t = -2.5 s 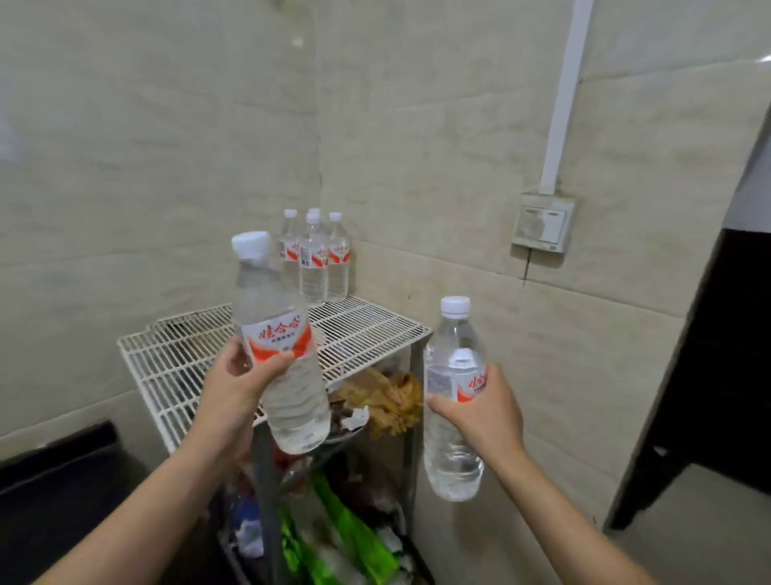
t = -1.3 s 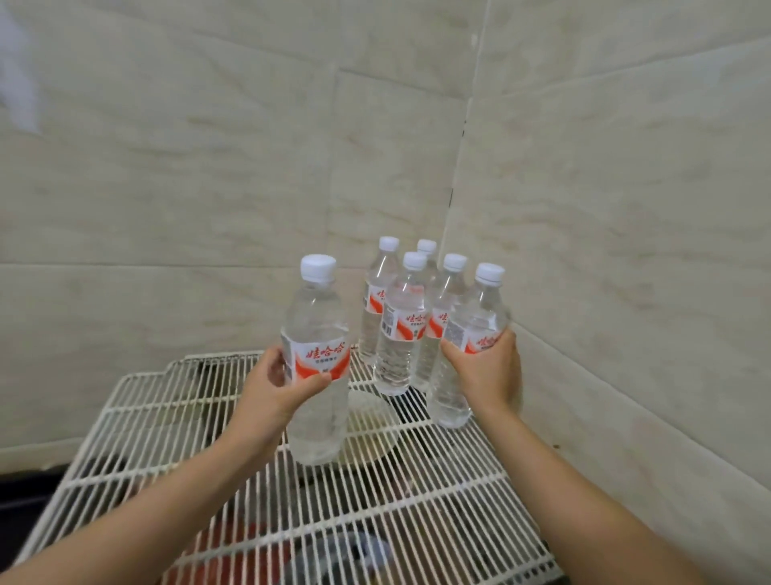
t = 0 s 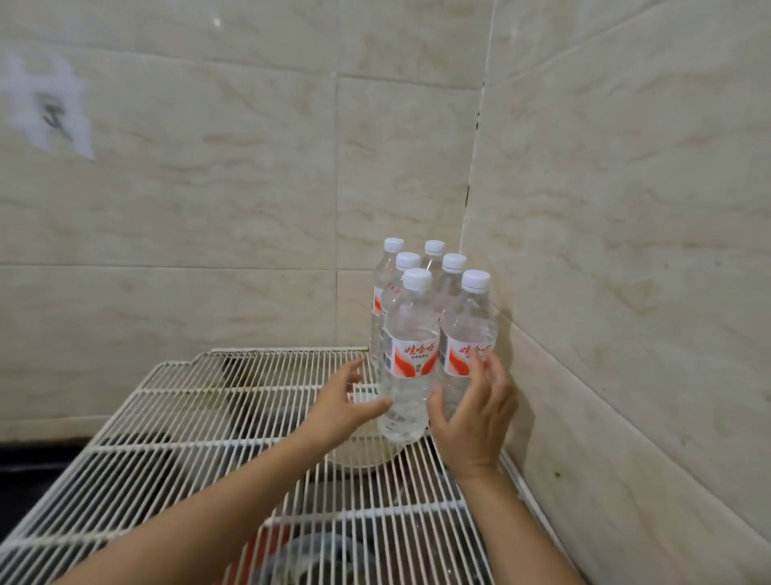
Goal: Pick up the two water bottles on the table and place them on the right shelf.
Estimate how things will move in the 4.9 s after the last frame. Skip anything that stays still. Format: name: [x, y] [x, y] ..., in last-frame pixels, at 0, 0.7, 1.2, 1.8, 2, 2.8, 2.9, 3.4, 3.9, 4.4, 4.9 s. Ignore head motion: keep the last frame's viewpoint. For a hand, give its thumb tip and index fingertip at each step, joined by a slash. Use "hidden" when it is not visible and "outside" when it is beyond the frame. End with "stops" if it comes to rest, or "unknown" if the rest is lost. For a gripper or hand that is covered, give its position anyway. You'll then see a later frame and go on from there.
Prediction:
left hand: [392, 399]/[363, 352] outside unknown
right hand: [442, 380]/[477, 348] outside/[8, 533] unknown

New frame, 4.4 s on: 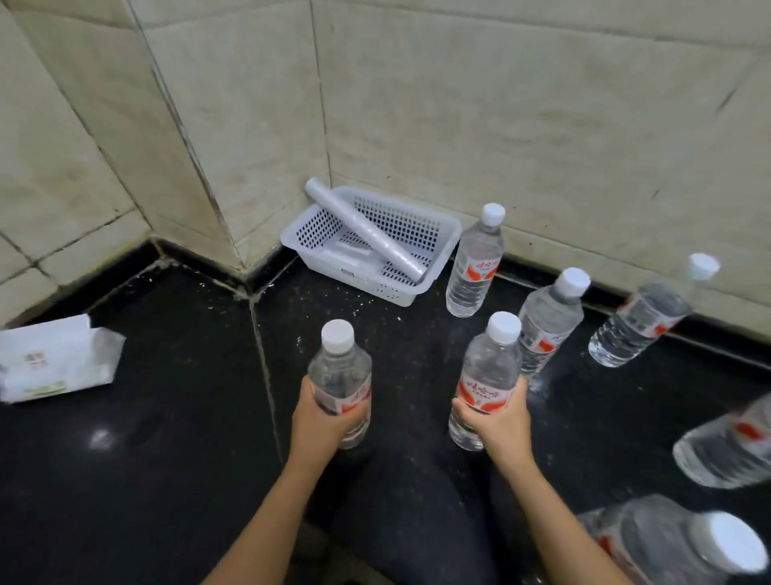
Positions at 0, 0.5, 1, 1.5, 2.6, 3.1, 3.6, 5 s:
clear water bottle with red label: [341, 386] [341, 381] [373, 414] outside hidden hidden hidden hidden
clear water bottle with red label: [485, 381] [471, 396] [489, 530] outside hidden hidden hidden hidden
left hand: [367, 409]/[338, 370] [359, 410]/[346, 368] [390, 444]/[390, 397] outside unknown
right hand: [453, 403]/[492, 373] [442, 414]/[478, 386] [447, 539]/[504, 500] outside unknown

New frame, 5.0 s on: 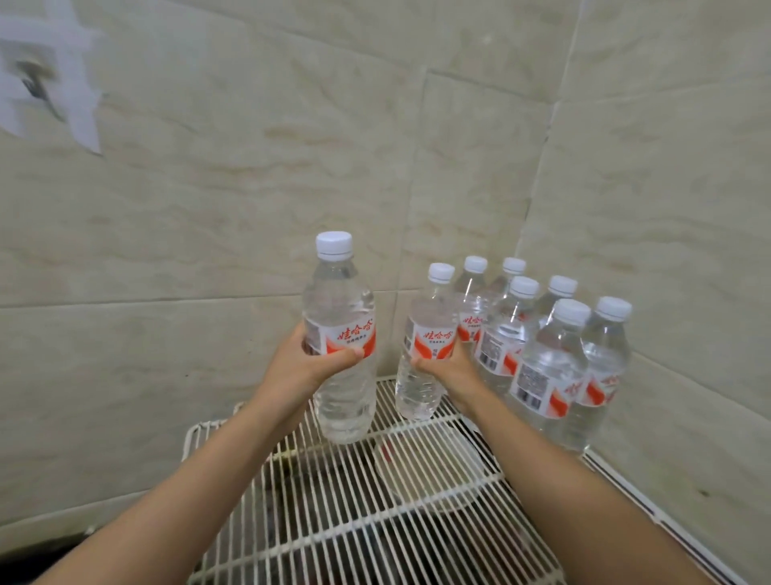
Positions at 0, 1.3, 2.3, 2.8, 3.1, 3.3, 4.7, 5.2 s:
clear water bottle with red label: [340, 339] [388, 331] stops
left hand: [367, 358]/[352, 320] [407, 346]/[393, 314] unknown
right hand: [403, 366]/[423, 330] [417, 397]/[447, 364] unknown

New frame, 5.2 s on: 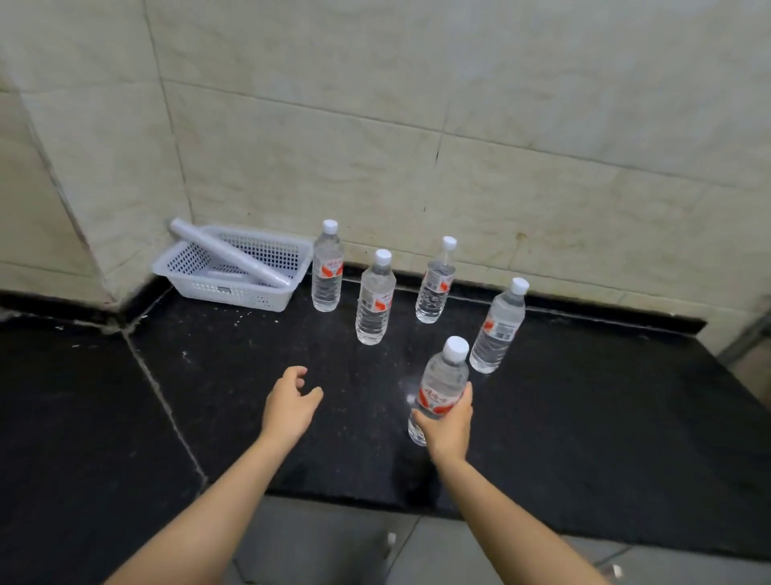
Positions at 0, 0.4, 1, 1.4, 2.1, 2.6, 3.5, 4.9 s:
clear water bottle with red label: [375, 298] [375, 298] [376, 304] [446, 318] [754, 455] outside outside outside
clear water bottle with red label: [440, 392] [434, 354] [455, 341] [532, 370] outside outside outside outside
left hand: [318, 387]/[305, 369] [372, 327]/[340, 298] [383, 320]/[371, 299] [441, 347]/[452, 310] [752, 493]/[762, 432] outside outside outside
right hand: [409, 411]/[459, 384] [415, 358]/[444, 334] [435, 352]/[468, 323] [501, 376]/[558, 350] outside outside outside outside

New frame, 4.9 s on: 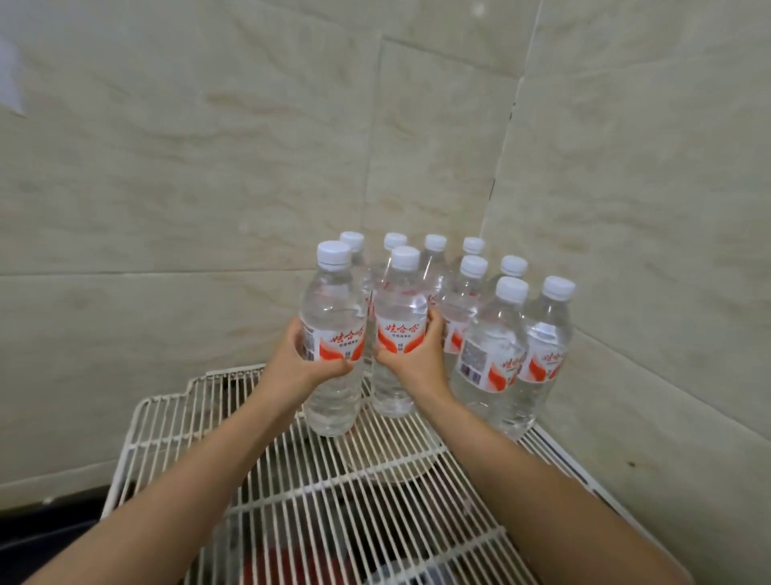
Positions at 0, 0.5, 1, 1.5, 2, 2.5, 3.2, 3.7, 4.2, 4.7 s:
clear water bottle with red label: [333, 339] [343, 339] [356, 338] [349, 336] stops
left hand: [355, 367]/[330, 320] [362, 364]/[343, 319] [373, 366]/[354, 317] [351, 413]/[304, 361] unknown
right hand: [364, 350]/[419, 299] [371, 360]/[405, 340] [378, 387]/[419, 345] [394, 430]/[410, 384] outside unknown

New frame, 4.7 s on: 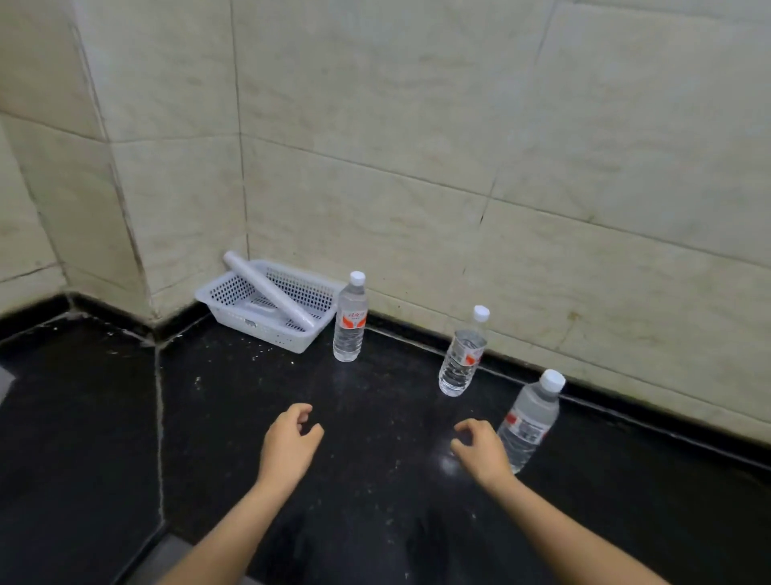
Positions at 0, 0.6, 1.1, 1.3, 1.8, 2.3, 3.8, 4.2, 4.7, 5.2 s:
clear water bottle with red label: [351, 317] [351, 317] [351, 315] [349, 321] [360, 375] [410, 484] hidden hidden hidden outside
clear water bottle with red label: [464, 352] [465, 350] [455, 359] [443, 371] [410, 414] [505, 568] hidden hidden hidden outside
left hand: [315, 427]/[310, 409] [342, 366]/[326, 341] [367, 327]/[349, 300] [365, 327]/[351, 312] [364, 391]/[364, 358] [409, 515]/[432, 467] unknown
right hand: [452, 443]/[453, 431] [448, 361]/[480, 354] [436, 360]/[463, 364] [424, 370]/[452, 378] [394, 409]/[424, 420] [472, 542]/[531, 572] unknown

